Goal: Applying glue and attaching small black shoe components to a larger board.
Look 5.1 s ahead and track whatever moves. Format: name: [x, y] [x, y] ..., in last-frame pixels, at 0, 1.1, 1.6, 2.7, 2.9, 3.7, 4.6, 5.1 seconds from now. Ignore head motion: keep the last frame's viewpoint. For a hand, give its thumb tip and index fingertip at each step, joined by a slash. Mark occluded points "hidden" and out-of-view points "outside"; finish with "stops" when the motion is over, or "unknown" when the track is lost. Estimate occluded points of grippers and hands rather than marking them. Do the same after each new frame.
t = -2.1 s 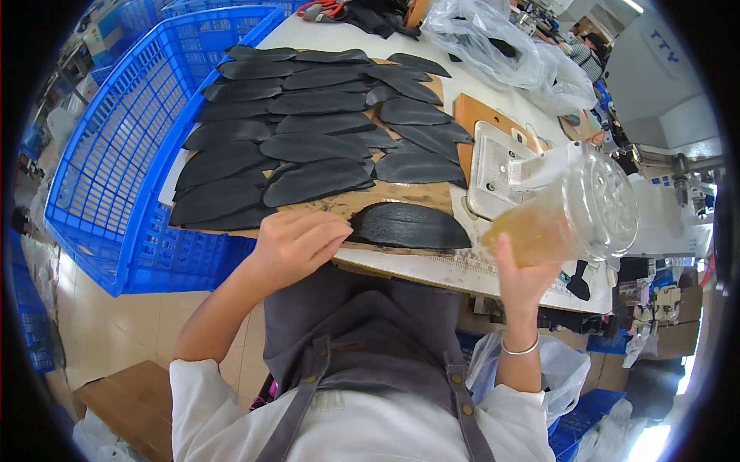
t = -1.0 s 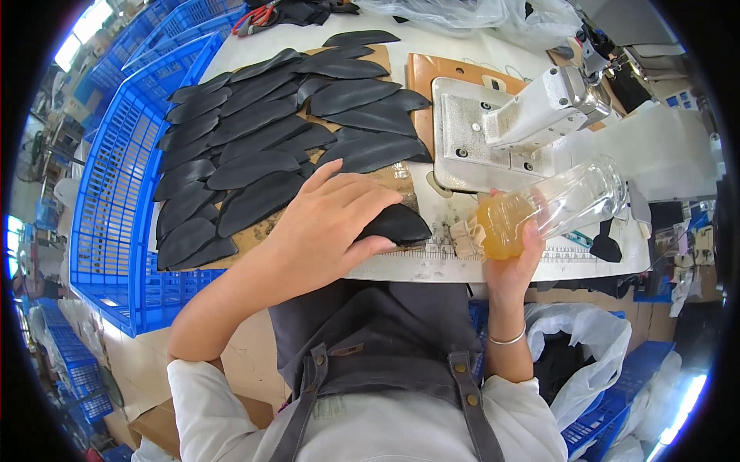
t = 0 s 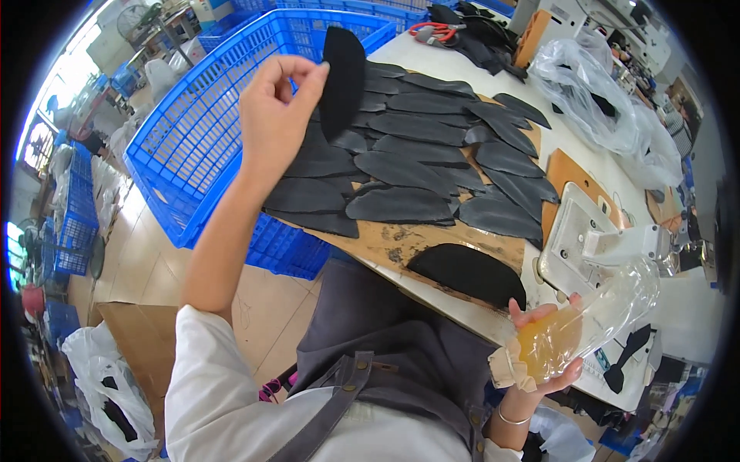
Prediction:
clear plastic glue bottle: [576, 323] [564, 240] [542, 201] [630, 317] [606, 335] [603, 327] [605, 327] [604, 334]
black half-oval shoe piece: [342, 83] [331, 121] stops
black half-oval shoe piece: [467, 273] [467, 273] [467, 273] [467, 273] [467, 273] [492, 281] [497, 284] [502, 282]
left hand: [332, 75]/[321, 80] [402, 267]/[414, 258] [404, 267]/[410, 258] [411, 269]/[416, 257] [450, 284]/[470, 252] [484, 308]/[501, 276] [504, 305]/[509, 288] [510, 301]/[515, 280]
right hand: [586, 361]/[574, 289] [490, 273]/[559, 215] [439, 253]/[470, 225] [579, 310]/[622, 303] [594, 330]/[615, 317] [593, 328]/[600, 306] [594, 330]/[600, 305] [596, 337]/[603, 309]

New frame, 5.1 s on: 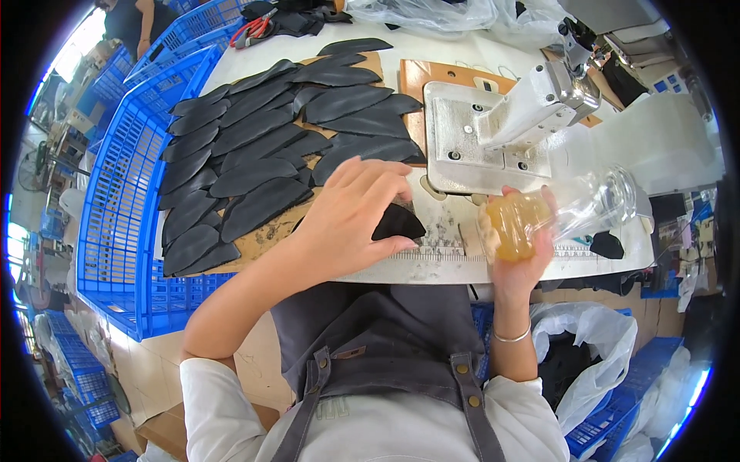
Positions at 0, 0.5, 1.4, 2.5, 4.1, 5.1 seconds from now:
clear plastic glue bottle: [555, 215] [501, 210] [524, 214] [520, 209] hidden [475, 186]
black half-oval shoe piece: [391, 223] [353, 220] [190, 195] [186, 200] stops
left hand: [406, 238]/[394, 215] [364, 226]/[345, 218] [205, 188]/[194, 184] unknown
right hand: [543, 224]/[542, 187] [515, 263]/[473, 182] [538, 259]/[507, 178] [518, 245]/[477, 199] [283, 128]/[296, 75] [440, 220]/[493, 197]

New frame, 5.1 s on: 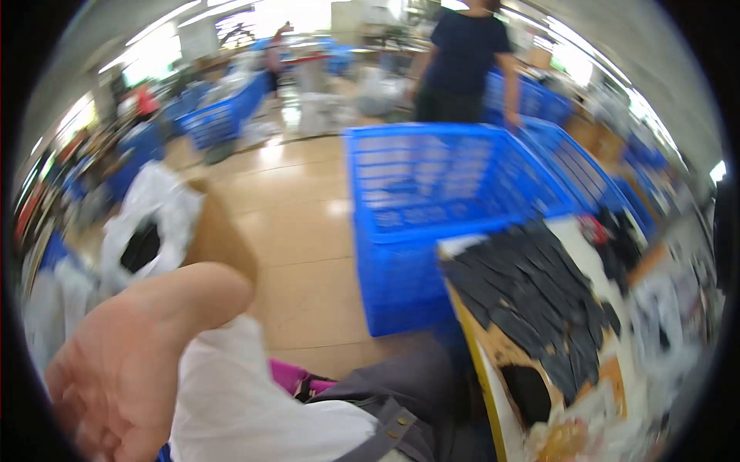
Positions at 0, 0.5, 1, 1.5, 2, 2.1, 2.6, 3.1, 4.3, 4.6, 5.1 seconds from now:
clear plastic glue bottle: [578, 430] [594, 431] [592, 362] [603, 376] [597, 402] [588, 372] outside outside [571, 448] [574, 443] [577, 452]
black half-oval shoe piece: [527, 393] [527, 393] [527, 393] [527, 393] [527, 393] [527, 393] [527, 393] [527, 393] [542, 405] [556, 317] [474, 287]
right hand: [550, 428]/[578, 439] [568, 426]/[601, 421] [529, 363]/[582, 350] [540, 376]/[582, 367] [541, 383]/[587, 383] [522, 368]/[568, 357] [565, 459]/outside outside outside/[577, 430] [562, 459]/[578, 427] outside/[583, 433]

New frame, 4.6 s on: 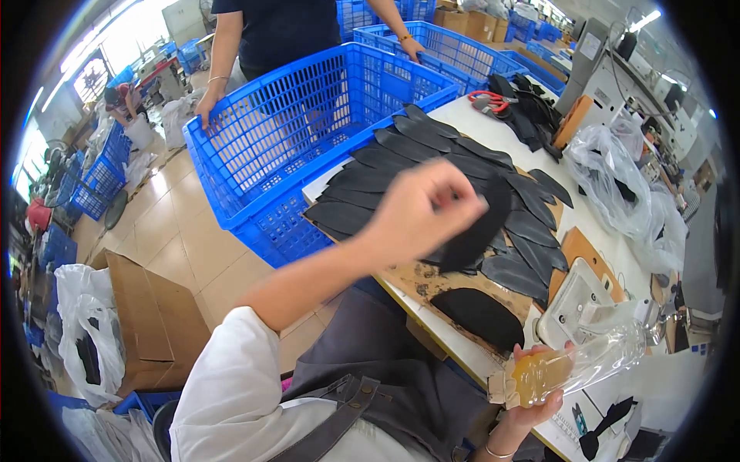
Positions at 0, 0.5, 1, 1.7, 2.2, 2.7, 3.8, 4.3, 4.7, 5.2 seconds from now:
clear plastic glue bottle: [572, 364] [580, 375] [581, 374] [585, 354] [580, 346] [574, 366] [576, 378] [580, 359] stops
black half-oval shoe piece: [476, 225] [365, 224] [371, 211] [360, 209] stops
left hand: [479, 213]/[466, 207] [375, 225]/[365, 218] [375, 218]/[363, 215] [443, 309]/[455, 297] [445, 305]/[452, 295] [442, 304]/[447, 295] [441, 306]/[445, 298] [433, 292]/[438, 287] unknown
right hand: [563, 392]/[570, 339] [573, 403]/[579, 346] [569, 402]/[566, 354] [565, 376]/[587, 330] [579, 368]/[576, 330] [575, 386]/[566, 347] [591, 409]/[598, 374] [595, 377]/[594, 340] unknown

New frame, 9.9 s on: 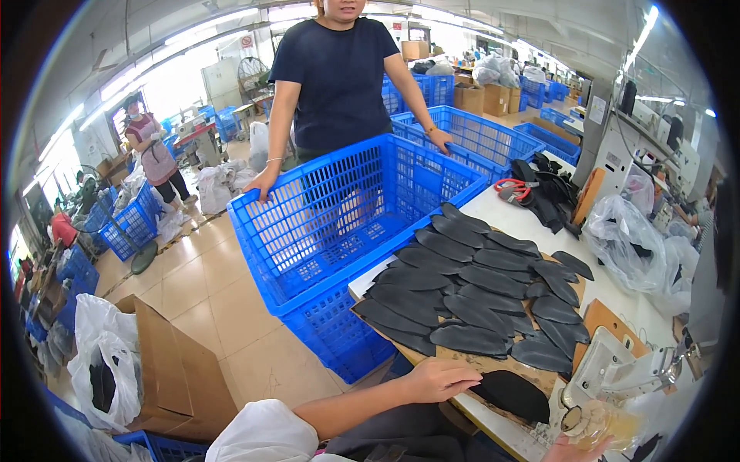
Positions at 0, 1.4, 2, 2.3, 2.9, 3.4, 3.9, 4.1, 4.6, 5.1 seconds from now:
clear plastic glue bottle: [601, 424] [619, 354] [554, 272] [557, 233] [575, 257] [583, 338] [580, 392] [599, 430] hidden [602, 399]
left hand: [474, 382]/[478, 377] [471, 377]/[475, 373] [474, 382]/[476, 378] [478, 381]/[480, 374] [477, 382]/[481, 376] [476, 380]/[480, 373] [464, 375]/[469, 372] [462, 365]/[467, 364] [461, 370]/[466, 368] [475, 385]/[480, 378]
right hand: [616, 433]/[612, 409] [568, 381]/[610, 355] [576, 250]/[549, 248] [581, 213]/[554, 209] [596, 240]/[575, 236] [598, 330]/[579, 319] [560, 415]/[575, 381] [586, 448]/[593, 418] unknown

